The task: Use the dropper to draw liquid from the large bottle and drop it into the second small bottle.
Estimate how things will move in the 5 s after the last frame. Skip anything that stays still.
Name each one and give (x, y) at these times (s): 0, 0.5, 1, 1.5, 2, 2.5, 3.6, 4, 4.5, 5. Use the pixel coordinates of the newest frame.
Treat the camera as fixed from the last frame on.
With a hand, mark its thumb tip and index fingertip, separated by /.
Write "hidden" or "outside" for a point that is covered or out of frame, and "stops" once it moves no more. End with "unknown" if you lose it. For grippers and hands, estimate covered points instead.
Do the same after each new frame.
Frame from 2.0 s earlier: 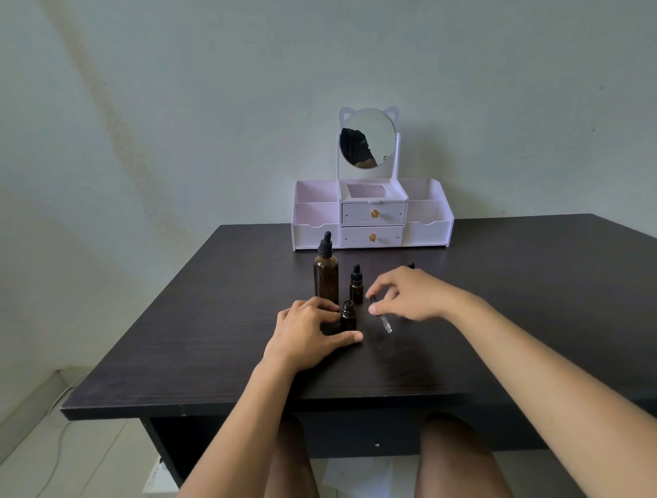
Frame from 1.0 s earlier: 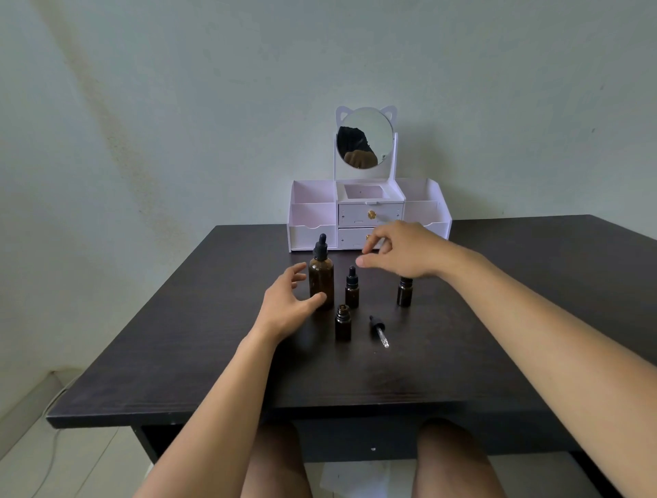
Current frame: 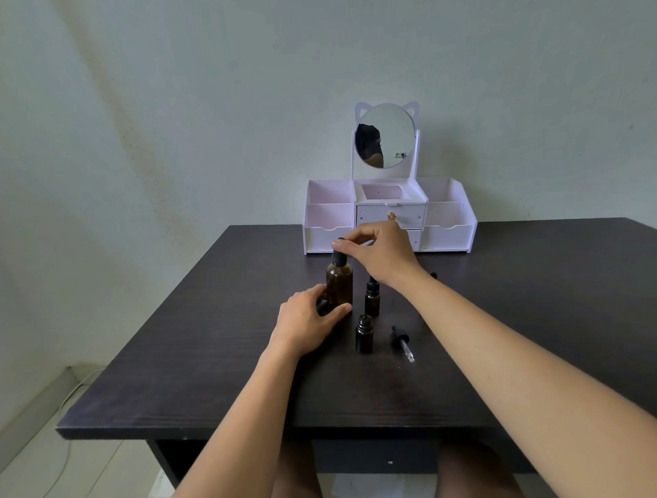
large black-capped glass dropper: (340, 257) (353, 211) (398, 208) (395, 262) (393, 269) (391, 269) (391, 223) (370, 217) (357, 208) (352, 218)
left hand: (349, 304)/(336, 293) (350, 305)/(337, 299) (331, 316)/(318, 299) (372, 350)/(357, 330) (371, 349)/(357, 329) (371, 348)/(357, 330) (335, 321)/(324, 323) (353, 314)/(336, 292) (349, 309)/(335, 293) (349, 309)/(335, 292)
right hand: (336, 244)/(341, 247) (358, 190)/(357, 190) (416, 185)/(413, 186) (408, 236)/(406, 233) (406, 245)/(403, 241) (400, 246)/(398, 242) (405, 196)/(403, 191) (379, 192)/(380, 191) (367, 186)/(366, 185) (357, 202)/(355, 201)

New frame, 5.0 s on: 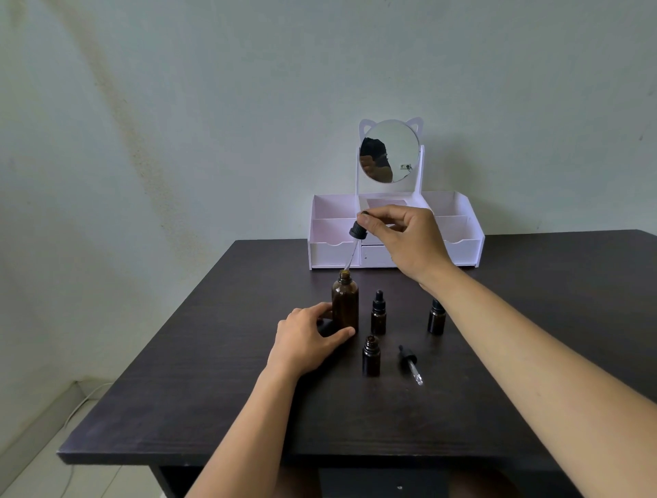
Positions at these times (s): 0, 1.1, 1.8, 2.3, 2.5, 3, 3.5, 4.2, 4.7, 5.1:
large black-capped glass dropper: (357, 236) (350, 243) (404, 247) (403, 281) (400, 285) (397, 288) (395, 289) (396, 283) (378, 220) (359, 229)
left hand: (355, 328)/(341, 309) (353, 327)/(338, 306) (344, 359)/(343, 344) (379, 368)/(363, 349) (380, 369)/(363, 348) (380, 368)/(363, 347) (379, 368)/(362, 346) (380, 374)/(363, 346) (357, 334)/(334, 308) (355, 330)/(338, 313)
right hand: (361, 220)/(359, 218) (353, 224)/(352, 225) (422, 225)/(419, 220) (420, 256)/(417, 251) (418, 260)/(413, 256) (413, 264)/(408, 259) (410, 264)/(404, 260) (411, 254)/(407, 250) (391, 195)/(389, 193) (366, 209)/(365, 207)

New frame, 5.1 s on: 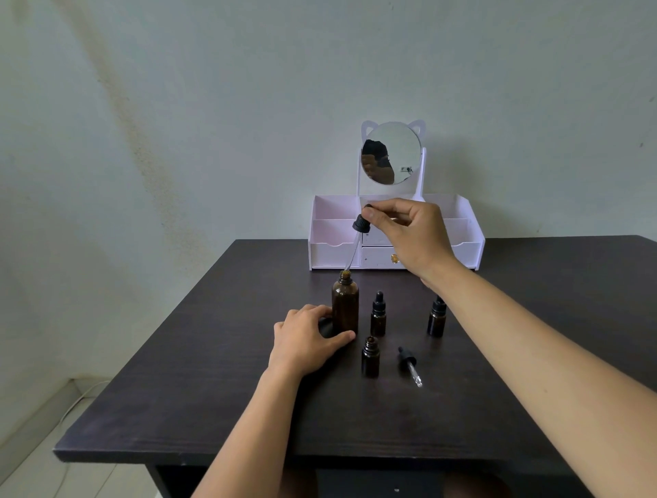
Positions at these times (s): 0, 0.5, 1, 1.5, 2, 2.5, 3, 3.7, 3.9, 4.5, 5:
large black-capped glass dropper: (360, 230) (345, 267) (345, 262) (371, 213) (416, 251) (404, 283) (398, 290) (396, 292) (396, 292) (392, 225) (360, 230)
left hand: (354, 331)/(337, 314) (353, 329)/(335, 311) (353, 329)/(335, 311) (351, 333)/(330, 303) (360, 371)/(368, 345) (379, 369)/(368, 347) (378, 367)/(367, 345) (378, 367)/(368, 345) (378, 367)/(366, 345) (344, 333)/(327, 324) (352, 331)/(338, 313)
right hand: (367, 210)/(367, 208) (345, 252)/(345, 251) (346, 247)/(346, 246) (387, 188)/(386, 184) (433, 224)/(431, 223) (421, 260)/(416, 255) (414, 266)/(408, 262) (408, 266)/(405, 263) (407, 267)/(404, 263) (404, 200)/(403, 197) (367, 210)/(365, 211)

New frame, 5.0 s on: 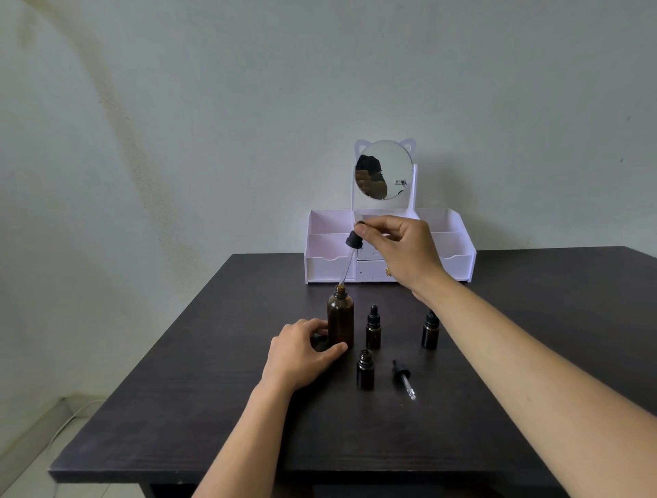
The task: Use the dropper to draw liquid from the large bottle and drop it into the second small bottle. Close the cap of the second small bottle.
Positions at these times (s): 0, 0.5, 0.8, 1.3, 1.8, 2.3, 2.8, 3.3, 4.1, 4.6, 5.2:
large black-capped glass dropper: (353, 245) (339, 287) stops
small black dropper cap: (403, 378) (403, 378) (404, 376) (403, 315) (381, 309) (375, 313) (369, 322) (364, 348) (367, 349) (364, 351) (366, 344)
left hand: (347, 344)/(334, 326) (344, 344)/(331, 325) (336, 351)/(321, 328) (366, 383)/(361, 355) (379, 384)/(365, 358) (378, 384)/(361, 356) (377, 384)/(360, 358) (377, 383)/(362, 365) (380, 383)/(365, 369) (378, 381)/(362, 366) (379, 381)/(360, 366)
right hand: (360, 226)/(358, 227) (345, 276)/(345, 270) (388, 363)/(415, 361) (395, 327)/(407, 321) (375, 317)/(378, 302) (371, 319)/(372, 305) (368, 331)/(363, 315) (358, 361)/(363, 348) (358, 367)/(369, 350) (360, 367)/(368, 352) (362, 350)/(367, 344)

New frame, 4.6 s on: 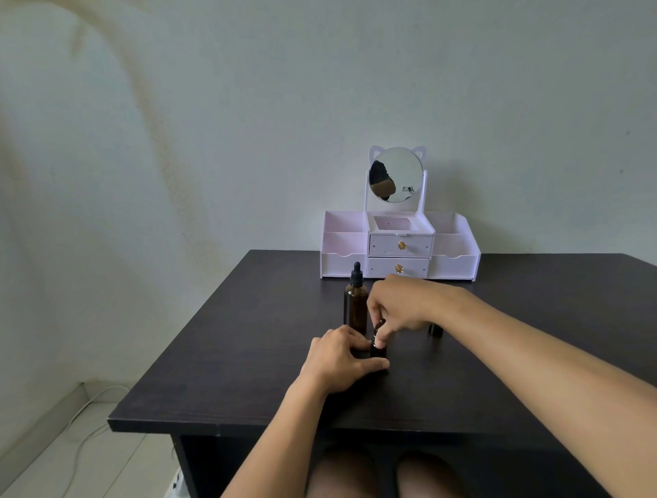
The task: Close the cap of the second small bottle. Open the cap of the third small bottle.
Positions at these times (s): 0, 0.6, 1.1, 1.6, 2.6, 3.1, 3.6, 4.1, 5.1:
small amber glass bottle: (378, 352) (378, 350) (379, 349) (378, 349) (377, 353) (419, 311) (412, 327) stops
small black dropper cap: (379, 332) (381, 325) (381, 335) (381, 328) (381, 329) (420, 292) (415, 308) stops
small amber glass bottle: (435, 331) (435, 331) (435, 331) (435, 331) (435, 331) (435, 331) (435, 331) (442, 333) (385, 356)
small black dropper cap: (443, 303) (443, 303) (443, 303) (443, 303) (443, 303) (443, 303) (443, 303) (440, 308) (388, 336)
left hand: (390, 361)/(374, 349) (390, 360)/(373, 349) (390, 359)/(372, 349) (389, 359)/(375, 349) (388, 357)/(376, 343) (386, 358)/(371, 348) (385, 357)/(370, 348) (389, 362)/(374, 341) (388, 365)/(373, 366)
right hand: (375, 346)/(382, 334) (377, 330)/(382, 325) (366, 325)/(391, 331) (366, 332)/(390, 330) (364, 336)/(378, 330) (415, 302)/(413, 291) (408, 283)/(408, 278) (419, 312)/(430, 309) (381, 344)/(374, 339)

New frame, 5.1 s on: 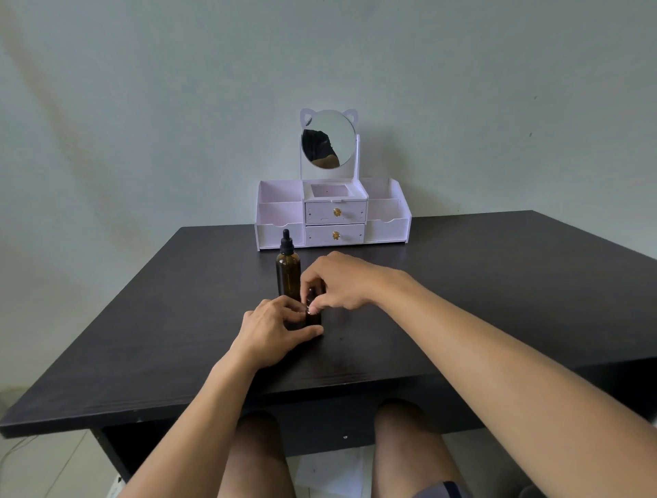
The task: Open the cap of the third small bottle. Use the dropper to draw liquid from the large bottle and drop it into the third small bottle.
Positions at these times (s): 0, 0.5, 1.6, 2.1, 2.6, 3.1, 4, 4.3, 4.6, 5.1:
large black-capped glass dropper: (286, 244) (286, 244) (286, 244) (286, 244) (286, 244) (288, 244) (288, 246) (288, 242) (290, 216) (337, 206)
small black dropper cap: (312, 298) (315, 298) (313, 298) (347, 301) (330, 314) stops
left hand: (322, 327)/(309, 330) (323, 326)/(312, 323) (323, 325)/(312, 319) (324, 327)/(309, 315) (261, 280)/(264, 291) (301, 292)/(293, 282) (300, 289)/(291, 278) (301, 289)/(291, 280) (301, 290)/(291, 282) (279, 307)/(268, 294)
right hand: (313, 307)/(306, 303) (324, 303)/(308, 290) (306, 306)/(312, 290) (338, 294)/(343, 292) (335, 282)/(342, 274) (280, 230)/(293, 226) (282, 235)/(288, 236) (283, 230)/(287, 231) (291, 197)/(290, 200) (349, 182)/(348, 185)

